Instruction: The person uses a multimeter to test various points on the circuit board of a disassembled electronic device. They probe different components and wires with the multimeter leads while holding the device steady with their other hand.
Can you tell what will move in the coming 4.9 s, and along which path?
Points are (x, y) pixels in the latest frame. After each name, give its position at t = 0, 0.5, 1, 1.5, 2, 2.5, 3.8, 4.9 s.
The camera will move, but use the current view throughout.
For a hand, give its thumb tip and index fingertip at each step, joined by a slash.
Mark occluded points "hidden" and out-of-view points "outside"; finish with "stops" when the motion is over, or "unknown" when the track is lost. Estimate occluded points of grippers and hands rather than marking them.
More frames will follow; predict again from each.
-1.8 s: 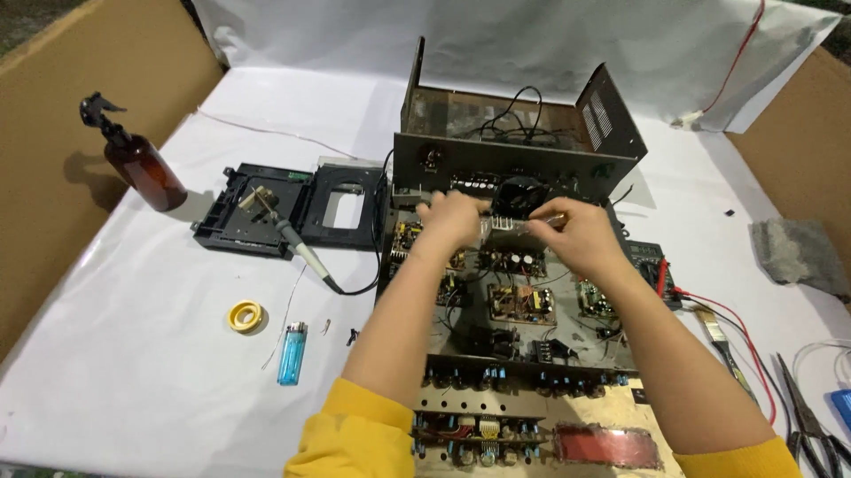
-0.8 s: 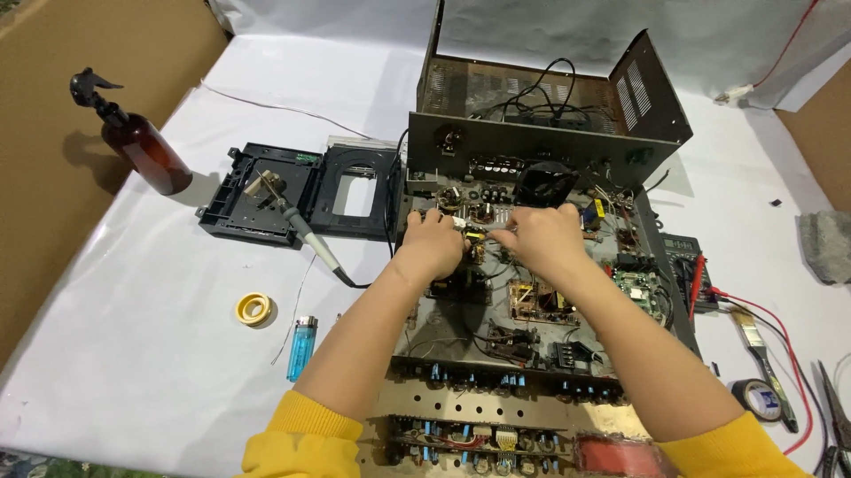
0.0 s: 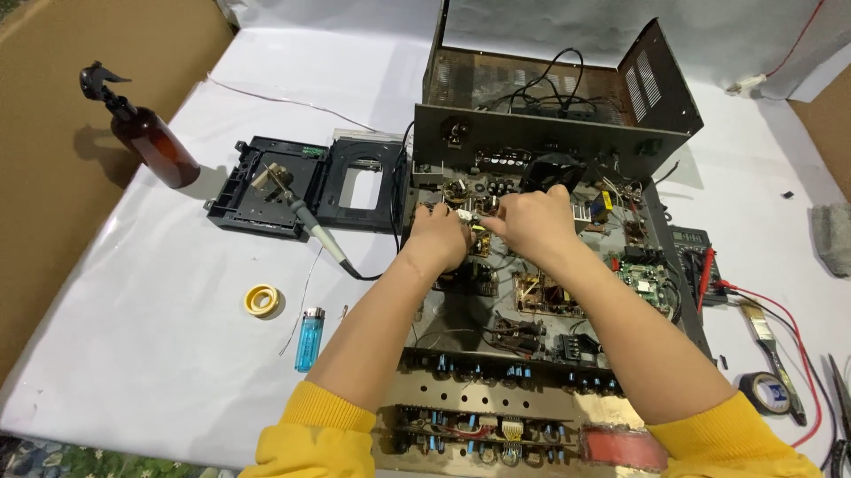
screwdriver with amber-yellow handle: hidden hidden hidden hidden hidden hidden (469, 176) (445, 172)
left hand: (459, 237)/(456, 240) (464, 242)/(457, 246) (458, 242)/(456, 246) (456, 242)/(456, 246) (435, 248)/(437, 244) (421, 235)/(417, 244) (418, 254)/(412, 258) (423, 254)/(414, 262)
right hand: (490, 222)/(503, 220) (514, 238)/(514, 232) (516, 236)/(518, 230) (516, 241)/(517, 231) (484, 235)/(489, 230) (464, 231)/(485, 229) (455, 188)/(471, 194) (435, 185)/(444, 185)

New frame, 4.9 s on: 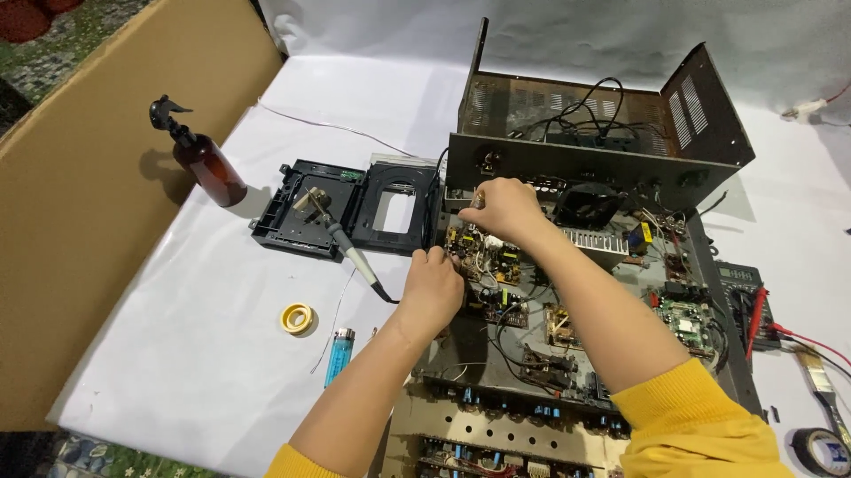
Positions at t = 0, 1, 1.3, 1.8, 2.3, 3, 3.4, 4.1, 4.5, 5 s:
screwdriver with amber-yellow handle: (477, 202) (418, 204) (461, 187) (480, 189) (478, 190) (482, 185) (481, 179) (476, 189) (454, 185) (455, 205)
left hand: (452, 282)/(443, 289) (448, 289)/(450, 268) (451, 283)/(445, 275) (446, 283)/(440, 290) (449, 282)/(442, 288) (450, 285)/(444, 290) (450, 283)/(444, 289) (447, 281)/(444, 285) (444, 291)/(441, 293) (446, 285)/(445, 283)
right hand: (466, 215)/(476, 214) (416, 220)/(434, 215) (450, 202)/(462, 198) (475, 202)/(478, 199) (464, 204)/(480, 202) (467, 196)/(482, 197) (472, 192)/(479, 196) (462, 199)/(478, 206) (446, 195)/(461, 198) (450, 211)/(452, 204)

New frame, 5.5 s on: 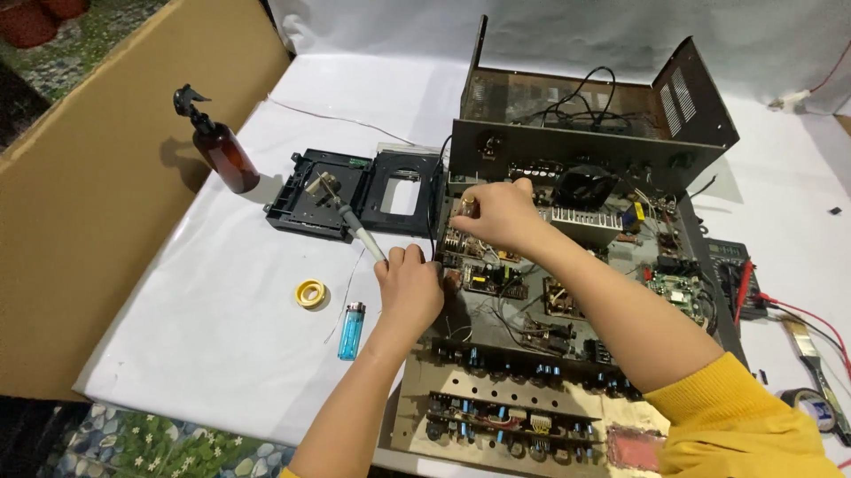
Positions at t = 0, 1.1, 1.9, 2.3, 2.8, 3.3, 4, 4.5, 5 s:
screwdriver with amber-yellow handle: (467, 208) (461, 188) (472, 191) (520, 213) (529, 281) (549, 264) (547, 257) (517, 241) (502, 229)
left hand: (431, 277)/(434, 279) (447, 260)/(441, 266) (451, 253)/(439, 265) (433, 276)/(437, 271) (432, 318)/(435, 297) (443, 314)/(437, 291) (451, 313)/(461, 282) (453, 316)/(462, 289) (453, 313)/(463, 290)
right hand: (458, 217)/(464, 218) (447, 201)/(460, 204) (454, 203)/(472, 205) (490, 228)/(490, 221) (510, 292)/(507, 280) (525, 278)/(523, 266) (519, 272)/(519, 260) (493, 253)/(496, 245) (478, 239)/(497, 240)

